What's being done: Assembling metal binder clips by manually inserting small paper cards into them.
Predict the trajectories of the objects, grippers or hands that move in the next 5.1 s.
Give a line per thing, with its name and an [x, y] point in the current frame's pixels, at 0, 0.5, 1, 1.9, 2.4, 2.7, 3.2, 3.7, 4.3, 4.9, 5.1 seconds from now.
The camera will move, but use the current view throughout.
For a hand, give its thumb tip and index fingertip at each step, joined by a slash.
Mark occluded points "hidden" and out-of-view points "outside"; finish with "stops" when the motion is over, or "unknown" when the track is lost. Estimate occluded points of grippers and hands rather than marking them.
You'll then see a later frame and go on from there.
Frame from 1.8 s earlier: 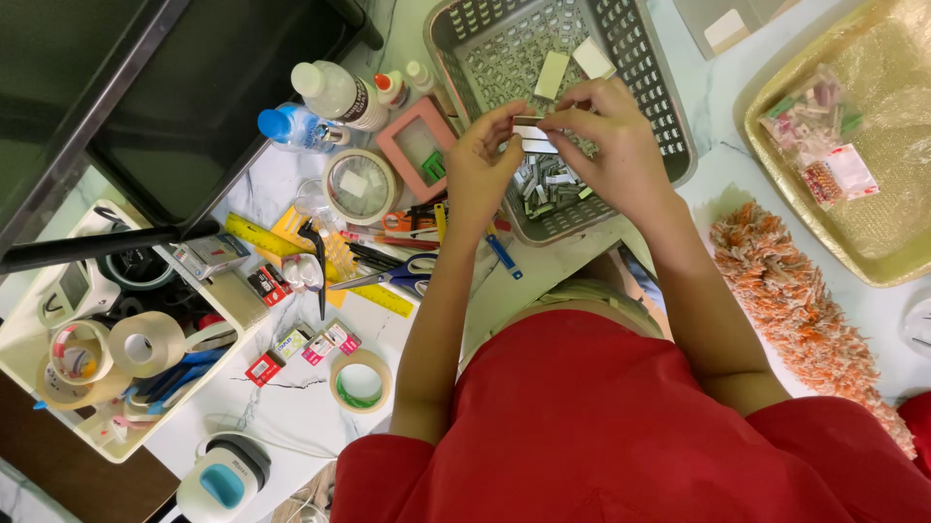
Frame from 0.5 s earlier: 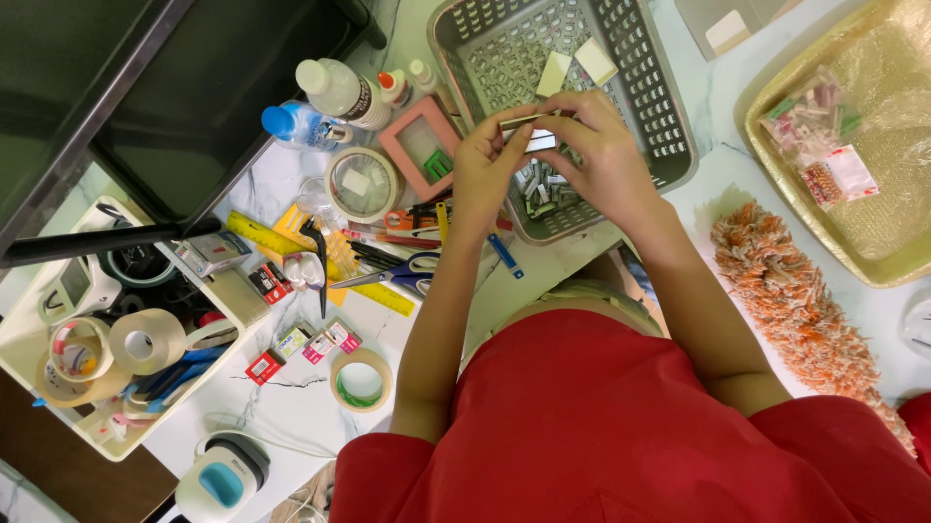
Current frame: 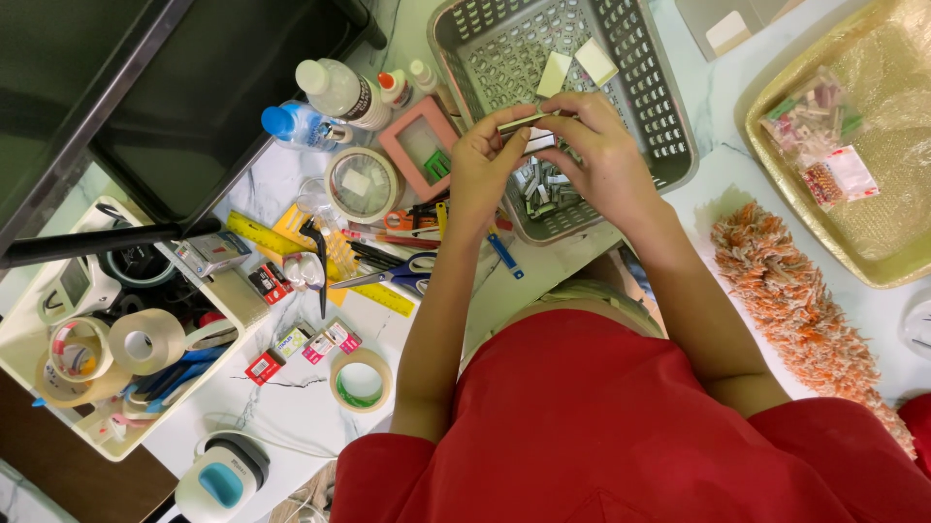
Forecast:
block of metal staple strips: [529, 132] [526, 128] [520, 126] [488, 135] [500, 127] [512, 126] [504, 134] [498, 134] [500, 139] [517, 136] [523, 138]
left hand: [528, 130]/[531, 107] [521, 130]/[522, 108] [513, 125]/[519, 105] [491, 127]/[485, 117] [494, 134]/[500, 110] [508, 138]/[510, 109] [517, 132]/[513, 110] [508, 131]/[505, 110] [509, 137]/[505, 115] [514, 152]/[518, 112] [524, 158]/[526, 112]
right hand: [543, 156]/[542, 123] [563, 131]/[560, 104] [546, 136]/[552, 109] [552, 135]/[542, 121] [531, 135]/[519, 114] [535, 130]/[528, 110] [528, 131]/[528, 119] [554, 167]/[546, 161] [561, 168]/[551, 154] [562, 135]/[563, 116] [543, 142]/[545, 124]

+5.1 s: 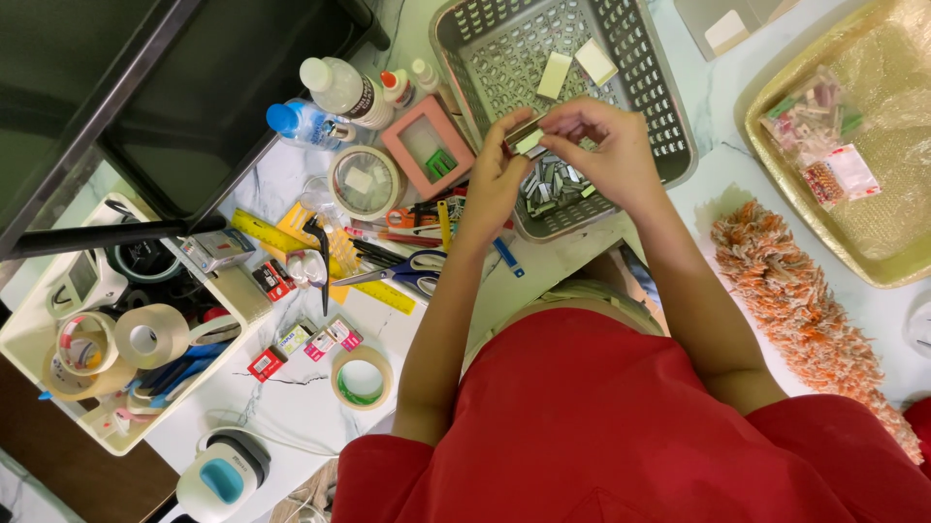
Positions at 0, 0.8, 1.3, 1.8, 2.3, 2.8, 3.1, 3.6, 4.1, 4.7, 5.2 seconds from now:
block of metal staple strips: [525, 137] [527, 132] [546, 97] [541, 92] [536, 86] [530, 79] stops
small cream card box: [553, 76] [553, 76] [553, 76] [553, 76] [586, 42] [577, 89] [577, 104] [572, 88] [579, 84] [558, 105] [570, 118]
left hand: [526, 158]/[529, 112] [526, 141]/[527, 113] [535, 87]/[537, 80] [555, 76]/[554, 46] [578, 68]/[585, 25] [566, 118]/[564, 68] [568, 126]/[568, 79] [566, 108]/[566, 58] [570, 108]/[568, 56] [552, 128]/[546, 77] [562, 138]/[562, 90]
right hand: [545, 141]/[547, 123] [567, 120]/[568, 107] [588, 154]/[583, 144] [602, 151]/[603, 141] [607, 121]/[616, 102] [576, 125]/[583, 98] [576, 135]/[574, 97] [611, 135]/[609, 117] [580, 151]/[581, 144] [584, 149]/[581, 130] [577, 127]/[575, 105]

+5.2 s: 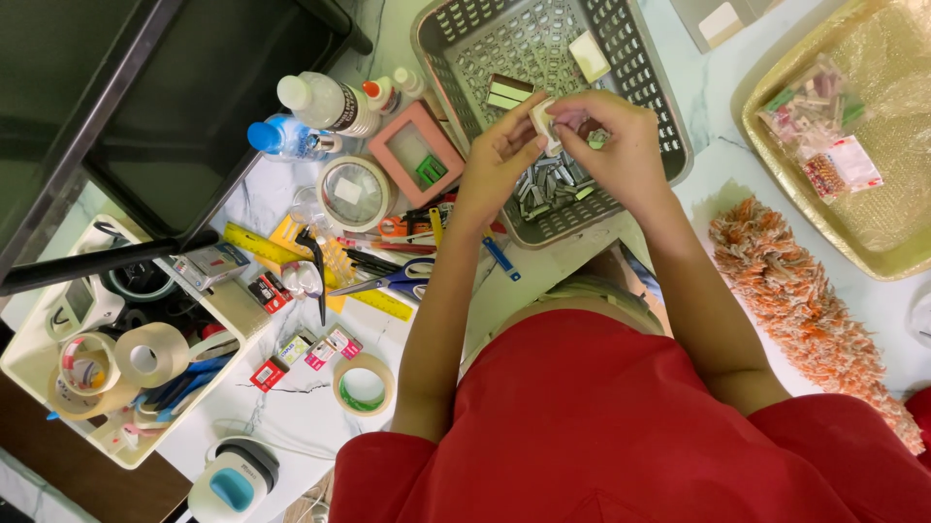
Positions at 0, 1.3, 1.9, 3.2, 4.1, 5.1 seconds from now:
small cream card box: [545, 123] [555, 118] [552, 111] [517, 113] [528, 110] [536, 114]
left hand: [545, 141]/[544, 93] [558, 143]/[554, 98] [550, 135]/[541, 87] [516, 129]/[503, 81] [525, 134]/[518, 89] [547, 157]/[531, 90]
right hand: [559, 130]/[555, 108] [573, 130]/[567, 119] [573, 136]/[569, 122] [532, 180]/[535, 177] [550, 127]/[550, 111] [544, 136]/[535, 110]

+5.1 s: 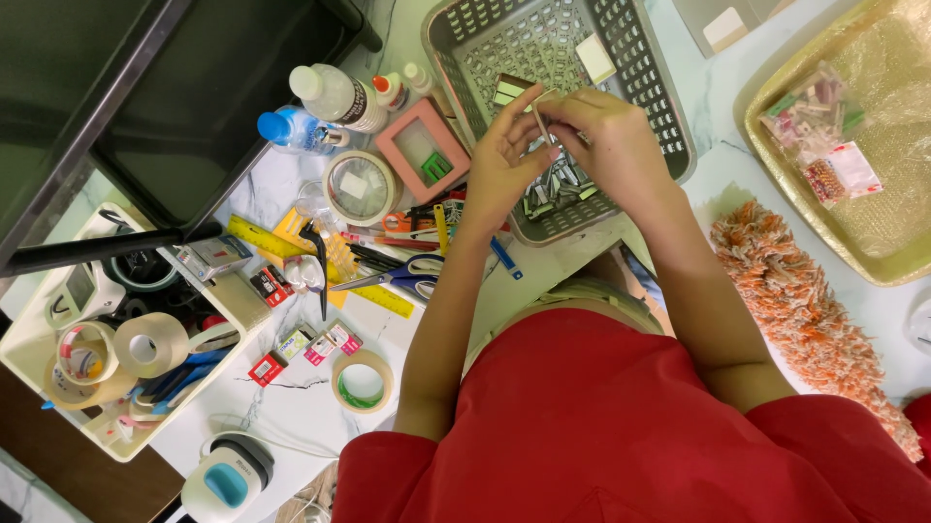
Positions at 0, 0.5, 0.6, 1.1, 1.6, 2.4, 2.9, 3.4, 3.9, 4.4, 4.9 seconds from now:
small cream card box: [545, 110] [548, 108] [544, 111] [540, 113] [517, 110] [523, 110] [528, 107] [533, 105] [538, 108] [536, 109] [526, 114]
left hand: [554, 154]/[539, 86] [554, 154]/[539, 86] [552, 144]/[540, 85] [546, 133]/[537, 93] [519, 124]/[505, 83] [524, 128]/[511, 87] [532, 127]/[521, 90] [537, 128]/[528, 88] [542, 134]/[533, 91] [542, 129]/[532, 93] [528, 125]/[516, 93]
right hand: [553, 132]/[544, 107] [555, 139]/[548, 120] [553, 136]/[551, 110] [552, 141]/[566, 125] [569, 151]/[579, 141] [556, 127]/[552, 112] [539, 139]/[538, 124] [546, 122]/[548, 110] [549, 130]/[549, 113] [548, 138]/[549, 122] [582, 144]/[579, 139]

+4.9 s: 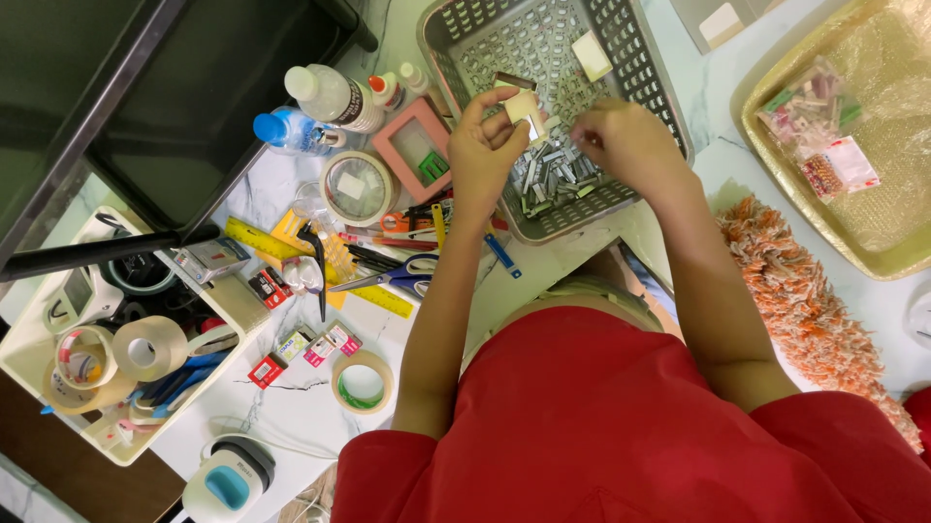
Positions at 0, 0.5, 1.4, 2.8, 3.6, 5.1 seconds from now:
right hand: [581, 144]/[578, 138] [588, 170]/[583, 159] [583, 159]/[581, 155] [556, 125]/[550, 116] [551, 123]/[551, 111] [558, 131]/[551, 116]

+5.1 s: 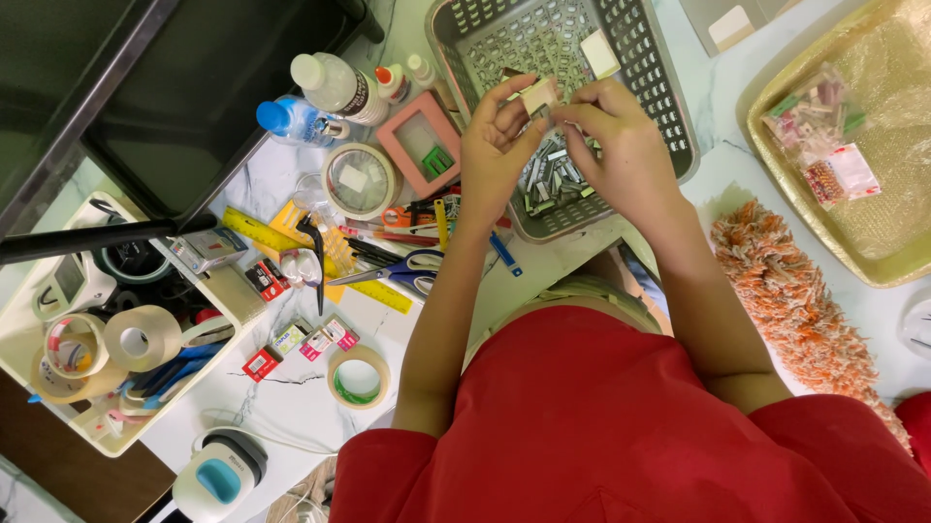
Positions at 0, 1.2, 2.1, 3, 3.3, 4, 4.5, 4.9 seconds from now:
small cream card box: [540, 97] [539, 105] [511, 110] [510, 98] [521, 99] [526, 107] [538, 124] [547, 133]
left hand: [544, 125]/[530, 78] [545, 130]/[534, 80] [518, 125]/[507, 81] [526, 122]/[509, 75] [538, 134]/[524, 80] [541, 134]/[531, 81] [547, 152]/[547, 94] [558, 171]/[552, 92]
right hand: [567, 129]/[560, 114] [558, 148]/[553, 120] [541, 169]/[534, 166] [531, 120]/[537, 104] [525, 127]/[531, 110] [538, 123]/[542, 107] [552, 138]/[542, 113] [560, 146]/[558, 123]

